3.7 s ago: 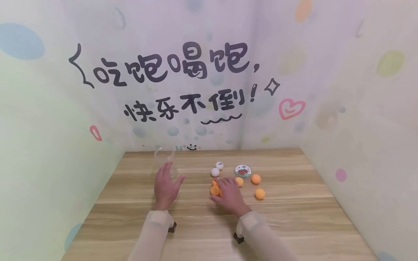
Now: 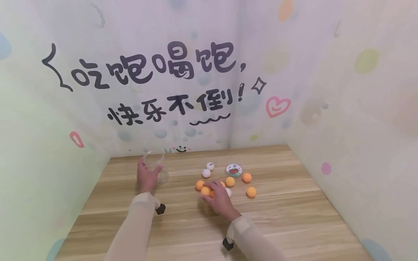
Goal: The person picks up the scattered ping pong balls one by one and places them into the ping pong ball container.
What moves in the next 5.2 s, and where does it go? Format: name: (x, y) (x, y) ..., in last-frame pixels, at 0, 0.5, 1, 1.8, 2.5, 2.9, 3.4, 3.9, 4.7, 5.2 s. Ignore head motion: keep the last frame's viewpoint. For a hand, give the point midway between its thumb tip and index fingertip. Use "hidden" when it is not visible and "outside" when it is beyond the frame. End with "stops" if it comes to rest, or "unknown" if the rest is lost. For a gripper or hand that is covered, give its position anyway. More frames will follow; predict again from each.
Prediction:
clear plastic container: (155, 167) (155, 167) (156, 168) (160, 172) (165, 175) (167, 178) (169, 180) (171, 182) (172, 185) (172, 187)
orange ping pong ball: (205, 191) (205, 190) (201, 188) (199, 187) (198, 187) (197, 187) (194, 186) (192, 185) (189, 183) (185, 181)
left hand: (151, 161) (153, 160) (153, 161) (157, 164) (163, 169) (165, 171) (168, 173) (169, 174) (170, 176) (171, 178)
right hand: (202, 190) (201, 189) (196, 187) (194, 187) (193, 186) (192, 186) (190, 185) (187, 184) (184, 181) (180, 179)

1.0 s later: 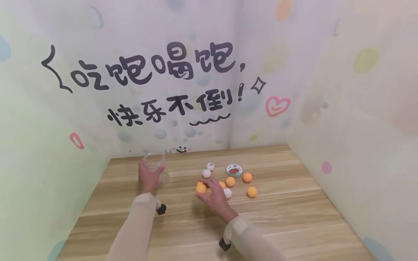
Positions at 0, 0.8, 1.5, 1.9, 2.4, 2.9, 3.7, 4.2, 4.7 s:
clear plastic container: (156, 169) (160, 172) (165, 176) (167, 178) (169, 181) (171, 183) (172, 186) (173, 188) (173, 190)
orange ping pong ball: (201, 188) (200, 188) (199, 188) (197, 188) (195, 187) (192, 185) (189, 184) (185, 182) (184, 183)
left hand: (153, 162) (157, 165) (163, 170) (165, 172) (168, 173) (169, 175) (170, 177) (171, 179) (172, 180)
right hand: (197, 188) (195, 188) (194, 187) (192, 186) (190, 186) (187, 185) (185, 182) (180, 180) (179, 180)

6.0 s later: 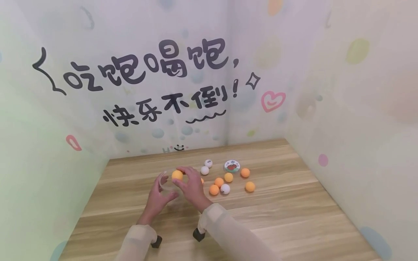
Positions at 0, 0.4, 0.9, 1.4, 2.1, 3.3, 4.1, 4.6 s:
orange ping pong ball: (177, 175) (176, 175) (178, 194) stops
right hand: (175, 174) (174, 173) (175, 178) (179, 181) (187, 185) (199, 187) (200, 187) (201, 190)

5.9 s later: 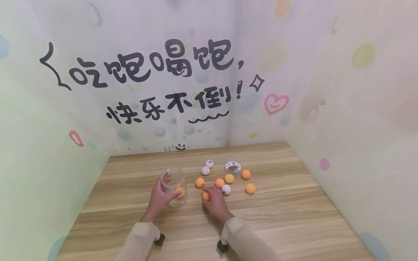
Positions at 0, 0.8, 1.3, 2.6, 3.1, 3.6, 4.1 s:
orange ping pong ball: (206, 196) (205, 196) (203, 197) (197, 185) (195, 184) (190, 180) (185, 180)
right hand: (202, 195) (202, 196) (200, 197) (193, 183) (191, 182) (185, 177) (180, 178)

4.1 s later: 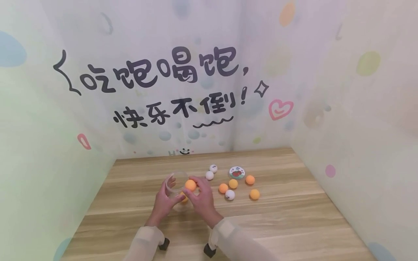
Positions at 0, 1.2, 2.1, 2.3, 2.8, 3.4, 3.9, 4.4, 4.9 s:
orange ping pong ball: (190, 185) (186, 180) (178, 204) stops
right hand: (185, 183) (183, 178) (180, 183) (182, 184) (185, 183) (190, 185) (194, 186) (196, 189) (196, 193)

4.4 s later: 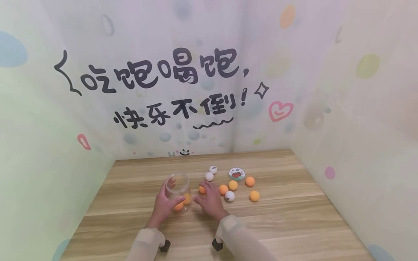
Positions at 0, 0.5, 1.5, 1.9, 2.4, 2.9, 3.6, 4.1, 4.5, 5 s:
orange ping pong ball: (202, 190) (202, 190) (202, 189) (202, 191) (203, 192) (204, 196) (204, 196) (204, 191) (201, 186) (196, 180)
right hand: (196, 190) (195, 194) (196, 196) (198, 196) (200, 195) (202, 197) (199, 196) (198, 190) (196, 184) (192, 178)

